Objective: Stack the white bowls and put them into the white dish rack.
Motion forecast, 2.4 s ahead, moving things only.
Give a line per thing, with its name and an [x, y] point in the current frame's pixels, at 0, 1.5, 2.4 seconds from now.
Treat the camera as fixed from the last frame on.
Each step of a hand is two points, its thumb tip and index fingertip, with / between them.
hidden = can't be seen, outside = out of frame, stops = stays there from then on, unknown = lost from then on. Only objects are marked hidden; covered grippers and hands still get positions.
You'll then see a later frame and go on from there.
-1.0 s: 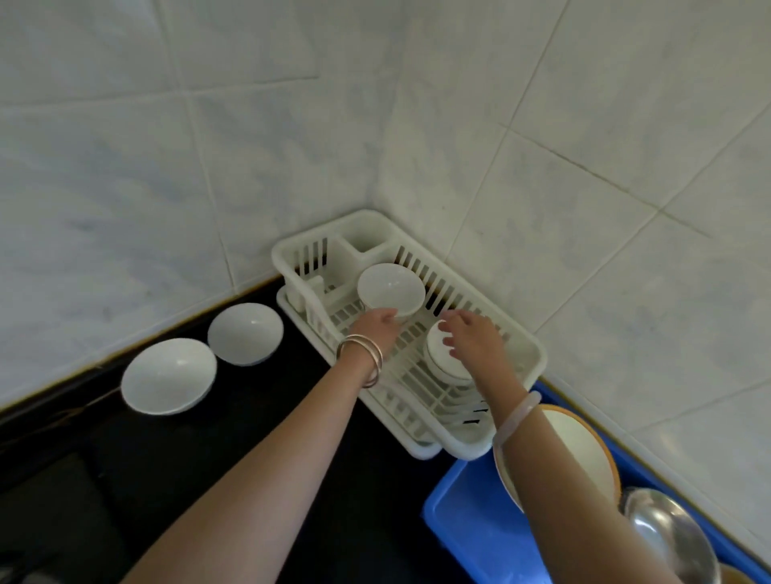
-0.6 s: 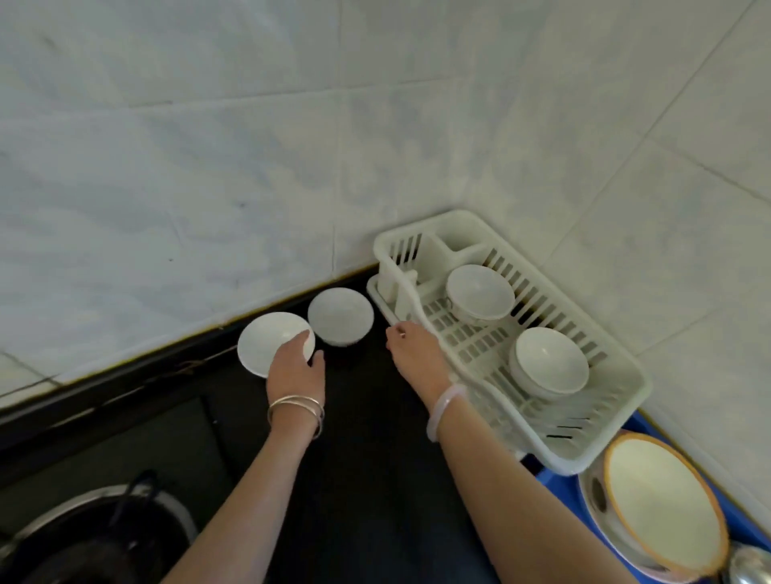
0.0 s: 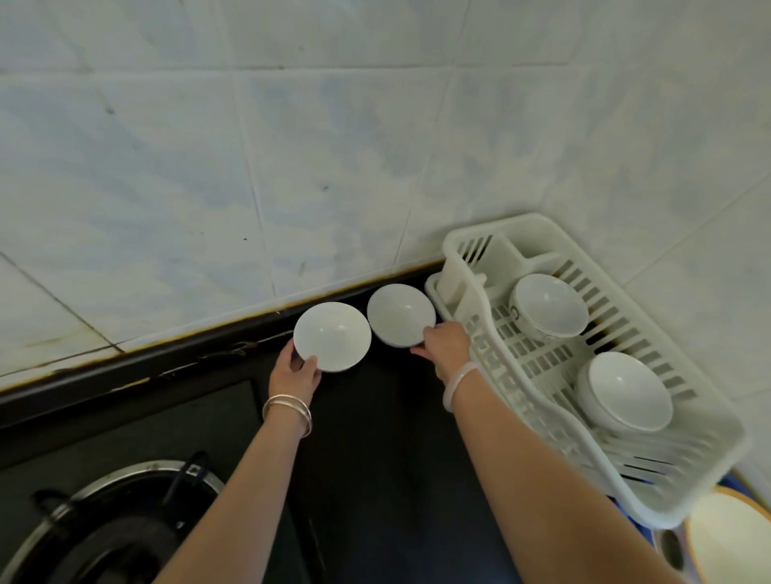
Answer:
wide white bowl: [331, 336] [355, 342] [548, 363]
small white bowl: [401, 314] [354, 326] [561, 352]
left hand: [314, 361]/[297, 338] [317, 331]/[317, 317] [528, 332]/[532, 324]
right hand: [422, 336]/[420, 336] [386, 313]/[384, 317] [593, 366]/[581, 375]

